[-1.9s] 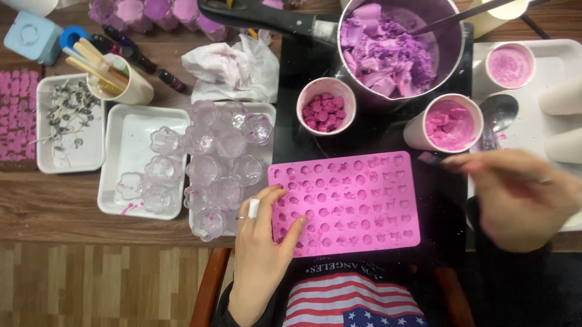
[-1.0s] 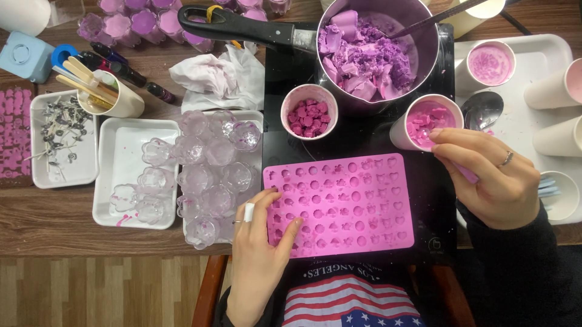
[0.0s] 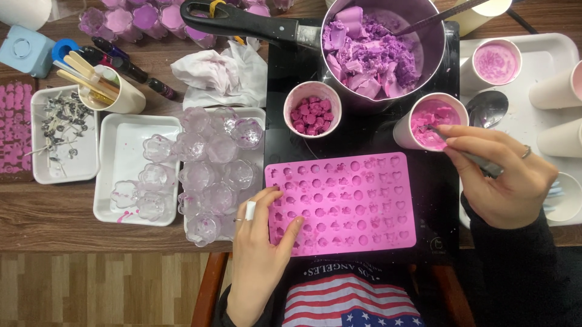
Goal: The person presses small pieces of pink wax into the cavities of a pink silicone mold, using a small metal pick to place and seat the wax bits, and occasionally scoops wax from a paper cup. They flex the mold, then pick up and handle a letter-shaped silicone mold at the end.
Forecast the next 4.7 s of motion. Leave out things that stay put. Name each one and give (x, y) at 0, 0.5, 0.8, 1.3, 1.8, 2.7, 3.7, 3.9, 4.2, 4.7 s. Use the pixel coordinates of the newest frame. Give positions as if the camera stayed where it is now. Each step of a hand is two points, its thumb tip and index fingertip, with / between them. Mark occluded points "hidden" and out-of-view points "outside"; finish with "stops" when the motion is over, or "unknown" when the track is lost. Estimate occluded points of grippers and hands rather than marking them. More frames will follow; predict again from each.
metal tweezers: (468, 154) (437, 181) (379, 194) (378, 195) (378, 194) (391, 196) (383, 207) (382, 206) (376, 215) (381, 199)
left hand: (299, 220)/(278, 192) (313, 218)/(292, 194) (333, 224)/(317, 195) stops
right hand: (442, 145)/(449, 138) (416, 179)/(430, 169) (367, 197)/(370, 189) (363, 196)/(367, 190) (365, 197)/(369, 189) (378, 200)/(379, 192) (370, 214)/(372, 203) (364, 213)/(368, 202) (354, 216)/(361, 207) (365, 205)/(365, 194)

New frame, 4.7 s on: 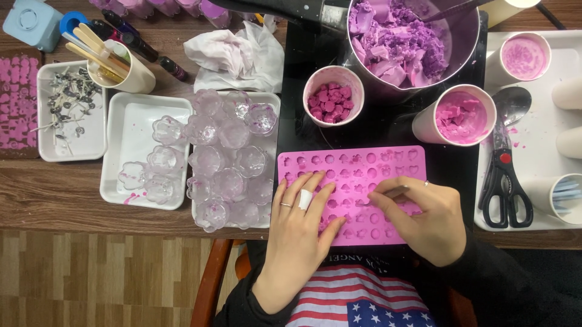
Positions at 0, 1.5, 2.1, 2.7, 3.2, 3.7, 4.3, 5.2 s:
metal tweezers: (393, 193) (531, 147) (533, 162) (513, 164) (425, 220) (416, 223) (413, 226) (410, 226)
left hand: (342, 220)/(330, 186) (347, 218)/(337, 183) (346, 219)/(337, 184) (346, 220)/(336, 186) (368, 234)/(365, 196) stops
right hand: (375, 198)/(377, 187) (499, 132)/(516, 131) (507, 147)/(522, 147) (487, 155)/(495, 150) (410, 227)/(412, 215) (399, 231)/(402, 218) (398, 232)/(399, 219) (394, 232)/(397, 220)

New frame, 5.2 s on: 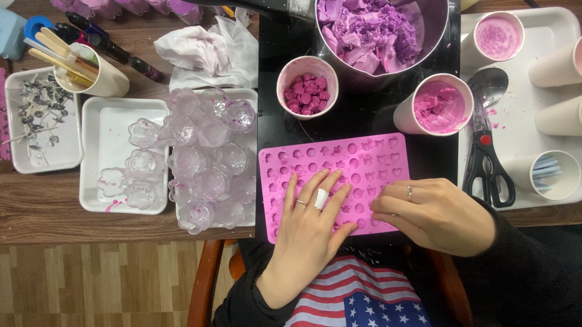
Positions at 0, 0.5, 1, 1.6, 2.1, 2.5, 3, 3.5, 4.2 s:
metal tweezers: (393, 215) (423, 198) (510, 123) (495, 110) (500, 116) (523, 128) (517, 129) (398, 162) (392, 157)
right hand: (378, 223)/(380, 210) (404, 207)/(405, 197) (487, 115)/(501, 110) (473, 106)/(489, 99) (483, 113)/(499, 108) (511, 122)/(519, 120) (507, 124)/(513, 122) (391, 163)/(400, 157) (385, 160)/(392, 154)

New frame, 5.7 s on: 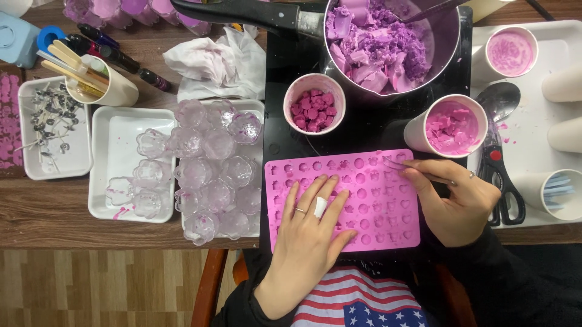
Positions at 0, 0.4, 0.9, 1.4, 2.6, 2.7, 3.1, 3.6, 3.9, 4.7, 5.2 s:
pink silicone mold: (342, 203) (342, 203) (336, 202) (334, 210) (79, 270) (59, 265) outside outside outside outside outside
metal tweezers: (421, 174) (452, 188) (437, 187) (439, 189) (198, 189) (175, 173) (65, 156) (65, 185) (79, 194) (55, 188) (51, 172)
left hand: (353, 234)/(343, 192) (315, 218)/(297, 188) (277, 215)/(258, 191) (266, 221)/(248, 193) (26, 300)/(16, 280) (10, 300)/(0, 282) outside outside outside (5, 186)/outside (13, 150)/outside
right hand: (407, 168)/(419, 162) (449, 175)/(446, 171) (411, 184)/(420, 169) (405, 194)/(415, 174) (183, 207)/(182, 195) (161, 196)/(159, 183) (65, 182)/(62, 172) (63, 204)/(68, 191) (76, 213)/(83, 199) (47, 206)/(54, 192) (42, 190)/(53, 179)

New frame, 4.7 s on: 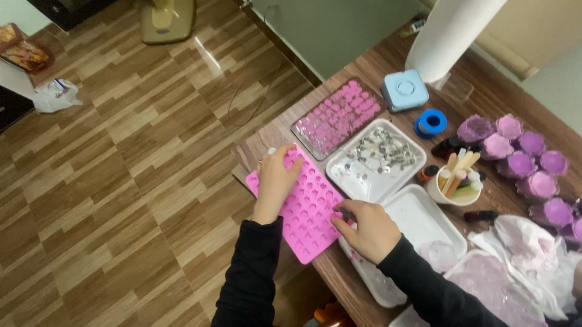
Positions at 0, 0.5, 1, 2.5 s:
metal tweezers: (348, 215) (353, 201) (365, 194) hidden
brown letter mold filled with pink wax: (338, 117) (338, 117) (346, 120) (301, 159)
left hand: (301, 159)/(293, 146) (320, 142)/(302, 129) (315, 133)/(295, 120) (284, 187)/(258, 163)
right hand: (334, 220)/(336, 210) (337, 204)/(341, 199) (348, 198)/(350, 191) (336, 172)/(327, 177)

